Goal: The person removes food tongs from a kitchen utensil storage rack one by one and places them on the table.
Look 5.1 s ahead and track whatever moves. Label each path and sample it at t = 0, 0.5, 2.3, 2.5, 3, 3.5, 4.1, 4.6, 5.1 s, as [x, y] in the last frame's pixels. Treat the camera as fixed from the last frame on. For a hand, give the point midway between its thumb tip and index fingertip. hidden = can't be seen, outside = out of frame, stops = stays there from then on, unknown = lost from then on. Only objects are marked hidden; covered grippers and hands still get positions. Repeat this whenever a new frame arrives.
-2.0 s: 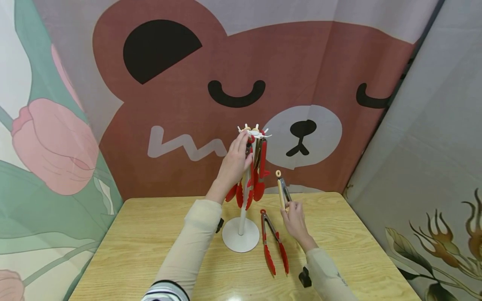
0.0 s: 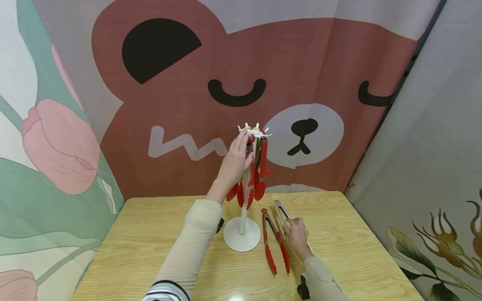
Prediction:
right hand: [287, 223] [286, 224] [285, 228] [285, 228] [288, 226] [288, 223] [285, 221] [280, 222] [273, 222]

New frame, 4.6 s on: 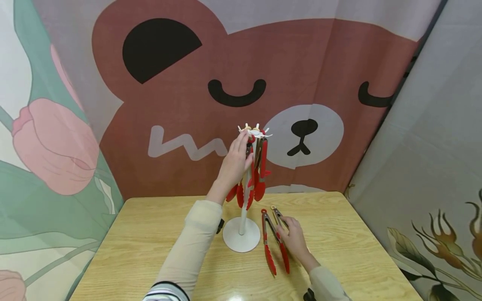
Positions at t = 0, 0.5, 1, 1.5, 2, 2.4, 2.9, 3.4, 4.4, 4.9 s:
left hand: [253, 144] [253, 144] [253, 144] [254, 143] [262, 138] [264, 138] [265, 136] [257, 138] stops
right hand: [279, 223] [273, 223] [271, 225] [272, 227] [273, 229] [273, 231] [273, 231] [273, 233] stops

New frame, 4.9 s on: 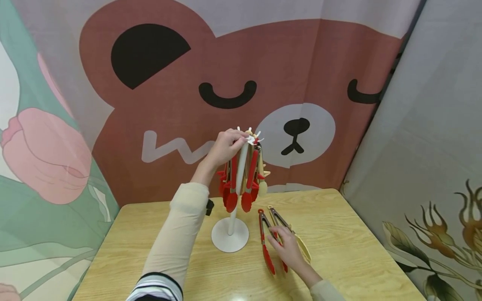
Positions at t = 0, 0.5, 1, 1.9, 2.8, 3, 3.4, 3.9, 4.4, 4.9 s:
left hand: [249, 142] [247, 142] [249, 143] [256, 142] [254, 150] [257, 149] [256, 144] stops
right hand: [270, 234] [270, 228] [268, 214] [268, 215] [267, 216] [267, 216] [266, 216] [265, 210] [262, 198] [257, 190]

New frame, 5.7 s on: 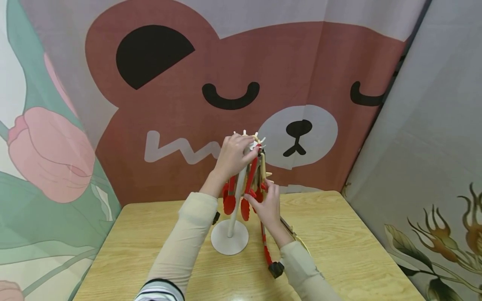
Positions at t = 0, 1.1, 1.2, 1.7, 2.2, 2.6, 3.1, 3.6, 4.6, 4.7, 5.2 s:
red silicone tongs: [254, 183] [262, 188] [262, 188] [264, 187] [264, 187] [265, 188] [271, 186] [275, 189] [285, 201] [287, 202] [292, 207]
right hand: [256, 188] [262, 194] [262, 193] [264, 192] [264, 192] [265, 192] [271, 191] [275, 193] [286, 204] [288, 204] [296, 208]

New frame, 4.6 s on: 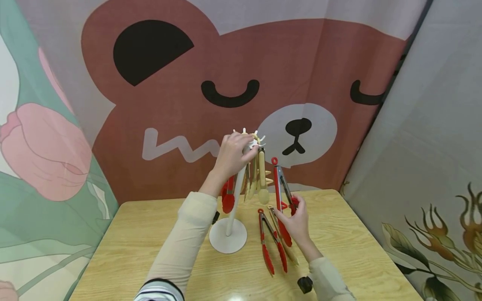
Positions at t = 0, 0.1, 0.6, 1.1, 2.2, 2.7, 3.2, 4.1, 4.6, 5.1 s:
red silicone tongs: [285, 200] [286, 201] [292, 206] [299, 209] [302, 220] [302, 221] [301, 224] stops
right hand: [286, 203] [287, 203] [295, 207] [301, 208] [304, 215] [302, 217] [303, 220] stops

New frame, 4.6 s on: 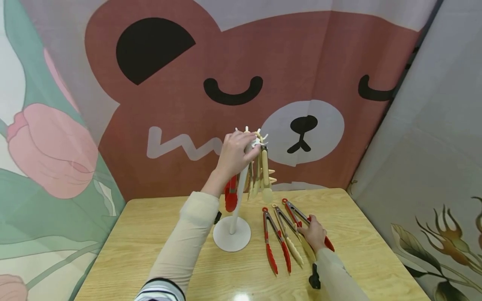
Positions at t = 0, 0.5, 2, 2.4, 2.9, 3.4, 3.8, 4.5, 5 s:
right hand: [306, 223] [307, 223] [307, 215] [304, 211] [297, 201] [290, 192] [284, 186] [272, 176] [268, 175]

